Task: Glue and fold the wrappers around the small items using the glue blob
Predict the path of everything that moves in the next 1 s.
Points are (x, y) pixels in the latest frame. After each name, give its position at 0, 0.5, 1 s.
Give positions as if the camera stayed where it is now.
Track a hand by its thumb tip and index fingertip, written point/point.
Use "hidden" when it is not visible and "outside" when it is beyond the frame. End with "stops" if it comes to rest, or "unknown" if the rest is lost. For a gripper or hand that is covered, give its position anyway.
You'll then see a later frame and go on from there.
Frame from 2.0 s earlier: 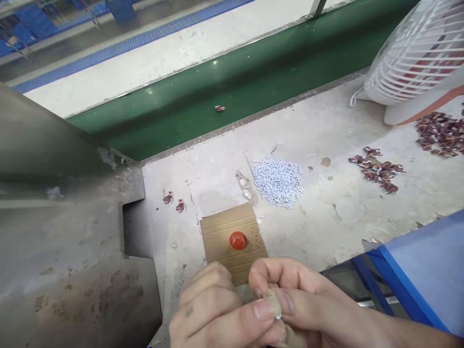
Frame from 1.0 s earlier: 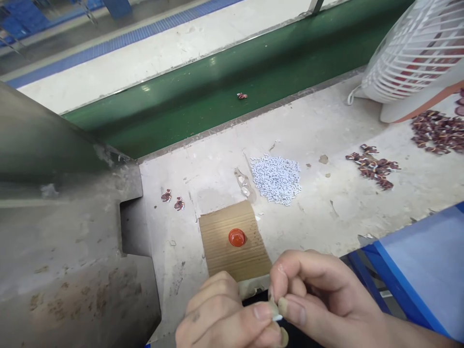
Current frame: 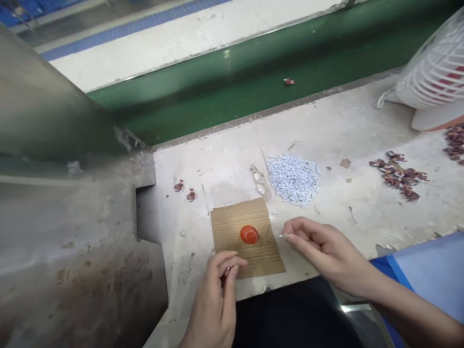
small brown figurine body: (228, 272) (221, 277) (214, 283)
tiny pale blue plastic piece: (282, 236) (258, 235) (258, 238)
left hand: (229, 268)/(235, 259) (217, 278)/(222, 275) (219, 282)/(217, 282)
right hand: (284, 232)/(287, 244) (263, 233)/(269, 244) (263, 236)/(270, 247)

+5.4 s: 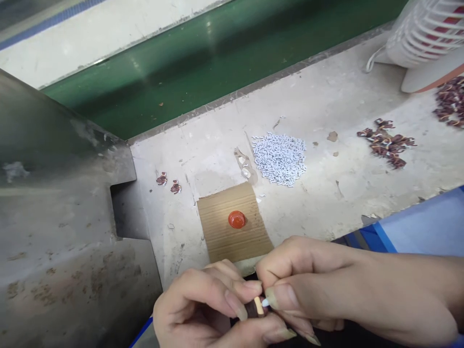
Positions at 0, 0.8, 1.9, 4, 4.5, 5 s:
small brown figurine body: (254, 307) (255, 303) outside (294, 326) (296, 324) (278, 334)
tiny pale blue plastic piece: (265, 303) (267, 299) (278, 342) (321, 345) (321, 332) (306, 344)
left hand: (271, 329)/(240, 317) (279, 325)/(244, 310) outside outside/(306, 303) outside/(299, 307) outside/(289, 329)
right hand: (256, 308)/(312, 340) (259, 295)/(304, 327) (271, 289)/(274, 300) unknown

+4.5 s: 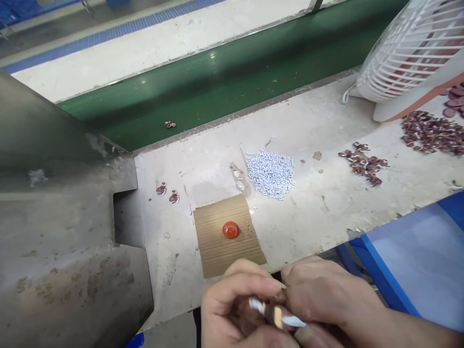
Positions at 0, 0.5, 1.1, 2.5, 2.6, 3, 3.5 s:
small brown figurine body: (272, 313) (255, 318) (257, 317) (257, 318) (256, 316) (262, 318) (263, 310)
tiny pale blue plastic piece: (293, 321) (277, 325) (275, 324) (273, 326) (273, 323) (279, 322) hidden
left hand: outside/(275, 298) outside/(264, 313) outside/(270, 308) outside/(273, 313) outside/(270, 315) outside/(276, 313) (280, 341)/(277, 310)
right hand: (290, 329)/(295, 341) (276, 322)/outside (266, 314)/outside (248, 321)/outside (246, 315)/outside (275, 314)/outside (271, 305)/outside

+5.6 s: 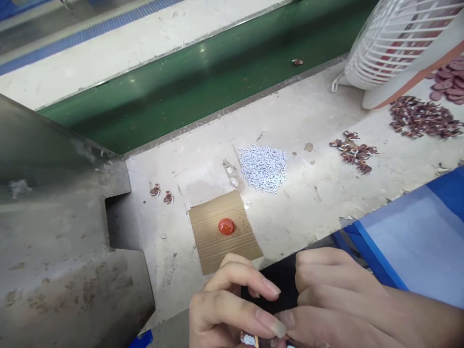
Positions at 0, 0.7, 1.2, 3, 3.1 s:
small brown figurine body: (261, 341) (256, 299) (257, 300) hidden (258, 301)
left hand: outside/(274, 337) (280, 321)/(270, 301) (278, 322)/(270, 299) unknown
right hand: (278, 331)/(278, 337) (266, 291)/(278, 289) (272, 296)/(283, 295) (290, 305)/(306, 318) (292, 306)/(309, 319)

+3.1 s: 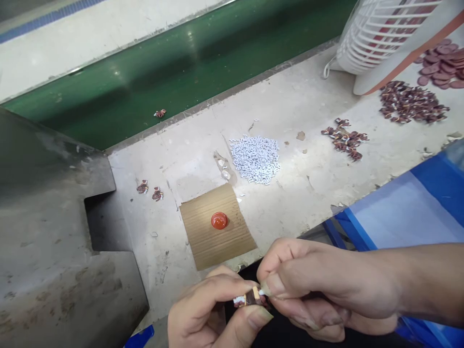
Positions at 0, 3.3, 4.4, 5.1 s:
small brown figurine body: (250, 298) hidden (317, 145) (317, 145)
tiny pale blue plastic piece: hidden hidden (257, 303) (213, 302)
right hand: (285, 302)/(303, 314) (282, 155)/(283, 153) (244, 292)/(247, 284) (233, 296)/(235, 296)

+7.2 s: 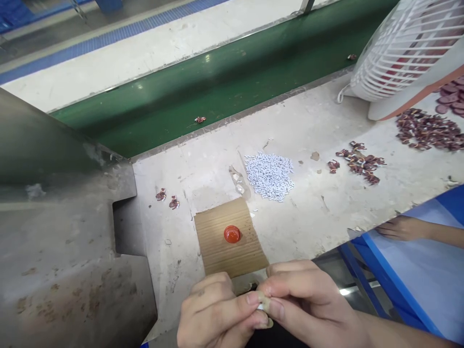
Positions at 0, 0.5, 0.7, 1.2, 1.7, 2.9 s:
small brown figurine body: hidden hidden hidden (199, 281) (183, 272) (217, 313)
tiny pale blue plastic piece: (260, 306) (257, 296) (265, 300) (245, 232) (238, 236) (245, 307)
left hand: (260, 319)/(259, 301) (263, 304)/(261, 300) (271, 310)/(266, 304) (205, 275)/(216, 264) (188, 272)/(190, 261) (241, 344)/(190, 320)
right hand: (262, 307)/(264, 330) (257, 293)/(260, 297) (259, 293)/(265, 295) (249, 229)/(252, 237) (242, 232)/(252, 244) (244, 293)/(249, 313)

